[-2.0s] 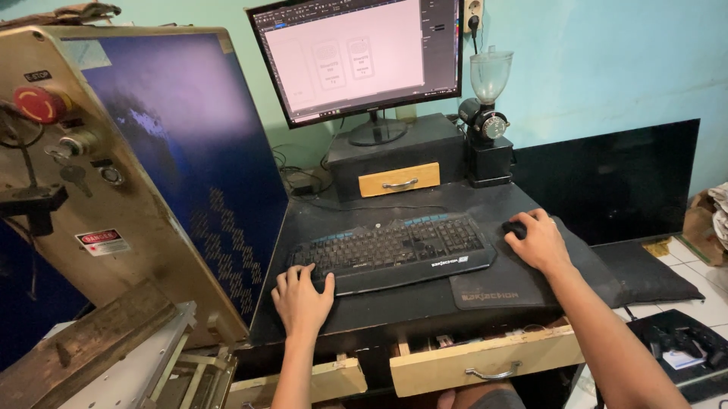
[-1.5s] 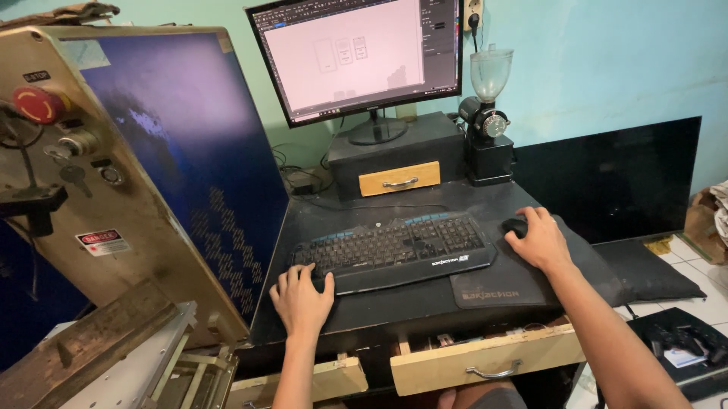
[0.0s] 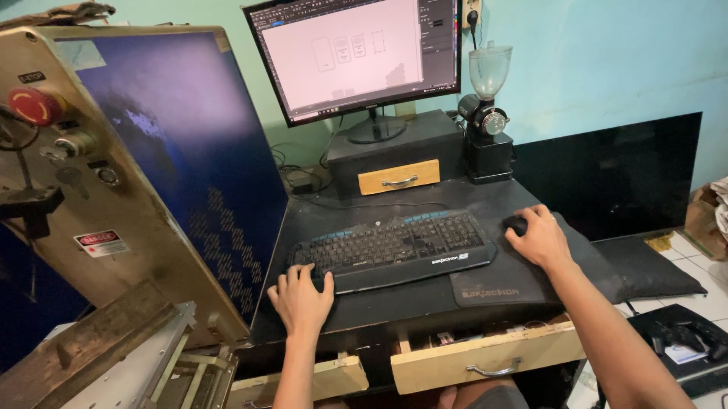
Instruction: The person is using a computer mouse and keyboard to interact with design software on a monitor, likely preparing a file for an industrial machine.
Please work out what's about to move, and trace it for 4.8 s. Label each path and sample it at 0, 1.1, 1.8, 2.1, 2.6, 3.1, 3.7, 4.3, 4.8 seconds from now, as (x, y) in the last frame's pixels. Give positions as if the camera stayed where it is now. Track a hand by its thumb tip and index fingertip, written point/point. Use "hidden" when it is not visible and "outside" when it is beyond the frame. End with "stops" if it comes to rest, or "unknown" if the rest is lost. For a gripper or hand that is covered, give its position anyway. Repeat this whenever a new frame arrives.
left hand: (328, 274)/(311, 267) (329, 274)/(311, 267) (328, 274)/(311, 267) (328, 274)/(311, 266) (326, 273)/(309, 263) (328, 278)/(329, 268) (332, 274)/(312, 266) stops

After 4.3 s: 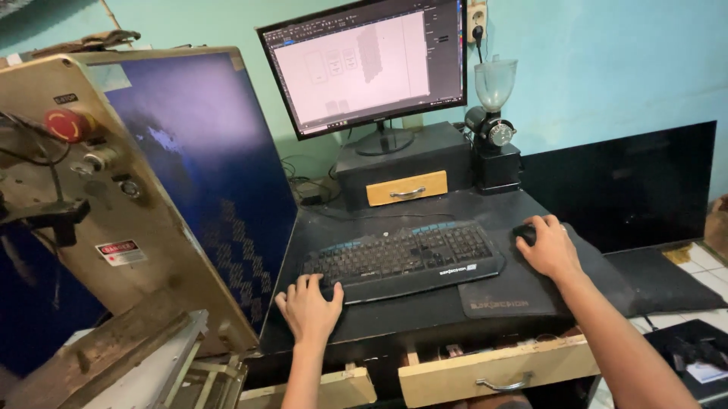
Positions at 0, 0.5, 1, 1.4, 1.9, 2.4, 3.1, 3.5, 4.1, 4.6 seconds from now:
left hand: (337, 283)/(319, 277) (335, 285)/(317, 273) (335, 281)/(320, 275) (335, 278)/(320, 272) (338, 281)/(321, 275) (337, 281)/(320, 274) (337, 282)/(319, 275) (336, 282)/(318, 274) (336, 285)/(329, 278) (337, 285)/(335, 273)

